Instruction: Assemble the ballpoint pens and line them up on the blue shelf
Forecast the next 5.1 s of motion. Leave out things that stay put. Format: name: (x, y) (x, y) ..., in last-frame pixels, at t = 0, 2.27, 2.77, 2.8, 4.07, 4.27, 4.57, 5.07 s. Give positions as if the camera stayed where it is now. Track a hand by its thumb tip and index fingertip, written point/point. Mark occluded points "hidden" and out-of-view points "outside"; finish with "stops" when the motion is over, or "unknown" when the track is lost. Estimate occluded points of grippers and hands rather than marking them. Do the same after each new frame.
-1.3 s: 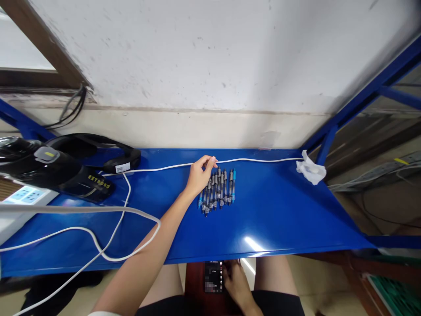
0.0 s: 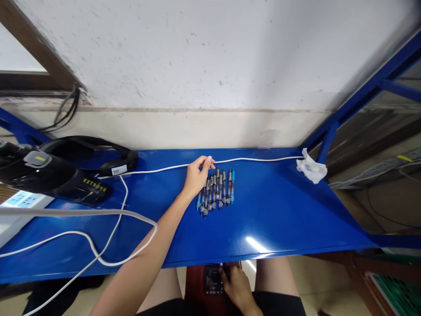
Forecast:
blue ballpoint pen: (199, 199) (185, 217) (171, 202) (171, 202) (181, 207) (165, 210) (174, 220) (214, 192)
left hand: (211, 157)/(215, 164) (182, 222)/(185, 212) (174, 219)/(177, 208) (173, 219)/(177, 208) (177, 215)/(180, 214) (167, 215)/(172, 213) (179, 219)/(176, 216) (222, 197)/(226, 197)

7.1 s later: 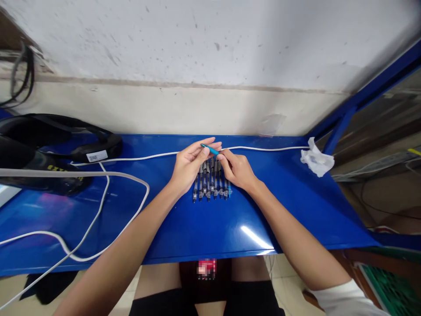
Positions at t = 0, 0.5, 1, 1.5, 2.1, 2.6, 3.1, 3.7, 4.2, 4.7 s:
blue ballpoint pen: (219, 154) (215, 155) (216, 154) (214, 154) (213, 154) (208, 149) (205, 148) (214, 153) stops
left hand: (210, 149)/(214, 140) (212, 152)/(208, 143) (212, 155)/(210, 148) (212, 154)/(208, 149) (211, 150)/(207, 154) (199, 141)/(198, 146) (190, 137)/(192, 142) (213, 151)/(212, 150) (213, 155)/(213, 148) (212, 156)/(210, 145)

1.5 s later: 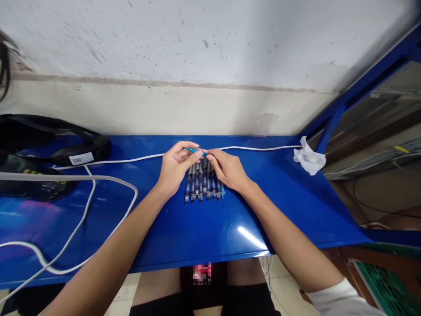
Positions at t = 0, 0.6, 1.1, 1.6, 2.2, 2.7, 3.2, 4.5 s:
blue ballpoint pen: (205, 154) (204, 154) (199, 149) (197, 148) (206, 153) stops
left hand: (203, 154)/(199, 149) (202, 150)/(198, 154) (189, 140)/(189, 146) (179, 137)/(182, 142) (204, 151)/(203, 150) (204, 155)/(204, 148) (202, 156)/(201, 145) (202, 156)/(201, 144)
right hand: (207, 159)/(205, 157) (206, 159)/(208, 159) (209, 155)/(207, 154) (209, 154)/(214, 160) (206, 160)/(208, 156) stops

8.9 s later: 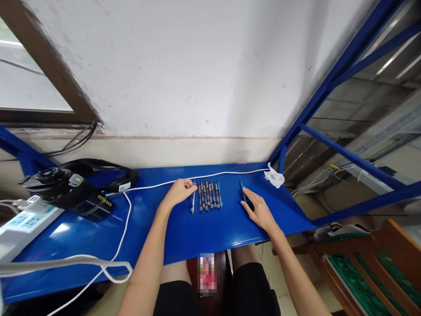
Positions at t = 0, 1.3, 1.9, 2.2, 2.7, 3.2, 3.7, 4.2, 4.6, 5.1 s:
black and grey ballpoint pen: (193, 198) (210, 217) (212, 223) (212, 224) (213, 225) (213, 226) (213, 226) (215, 223) stops
left hand: (195, 187)/(191, 192) (211, 217)/(204, 215) (211, 220)/(207, 227) (210, 219)/(202, 231) (212, 220)/(201, 236) (212, 221)/(201, 237) (211, 218)/(200, 237) (209, 223)/(212, 221) (207, 221)/(209, 222) (210, 221)/(206, 211)
right hand: (242, 203)/(242, 189) (219, 221)/(215, 214) (219, 224)/(215, 230) (218, 224)/(217, 233) (219, 223)/(219, 234) (219, 224)/(218, 233) (219, 225)/(216, 234) (221, 220)/(220, 235) (220, 222)/(219, 234) (217, 225)/(217, 225)

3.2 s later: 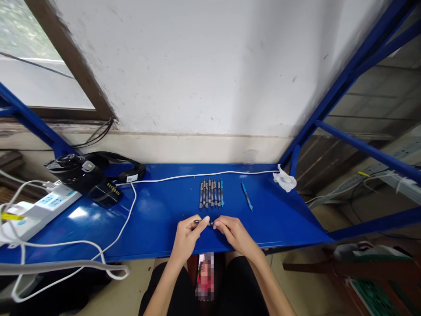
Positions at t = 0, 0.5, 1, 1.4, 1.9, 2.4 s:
left hand: (209, 217)/(197, 233) (208, 215)/(195, 234) (206, 219)/(210, 218) (204, 218)/(207, 219) (207, 218)/(204, 207) (210, 221)/(207, 212)
right hand: (216, 221)/(215, 232) (216, 223)/(213, 232) (219, 218)/(218, 234) (218, 220)/(217, 233) (215, 223)/(215, 223) (214, 223)/(214, 225)

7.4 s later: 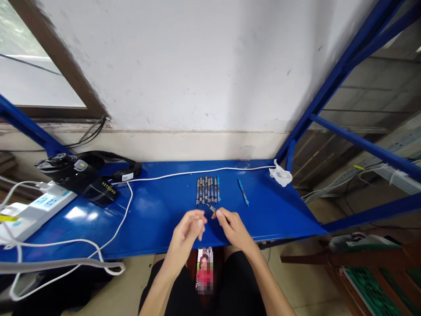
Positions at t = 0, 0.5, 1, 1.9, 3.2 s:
black and grey ballpoint pen: (216, 212) (202, 211) (197, 212) (207, 217) (205, 216)
left hand: (201, 222)/(204, 215) (184, 204)/(187, 205) (175, 203)/(177, 202) (208, 217)/(208, 215) (205, 217)/(205, 215)
right hand: (217, 212)/(213, 221) (214, 217)/(209, 221) stops

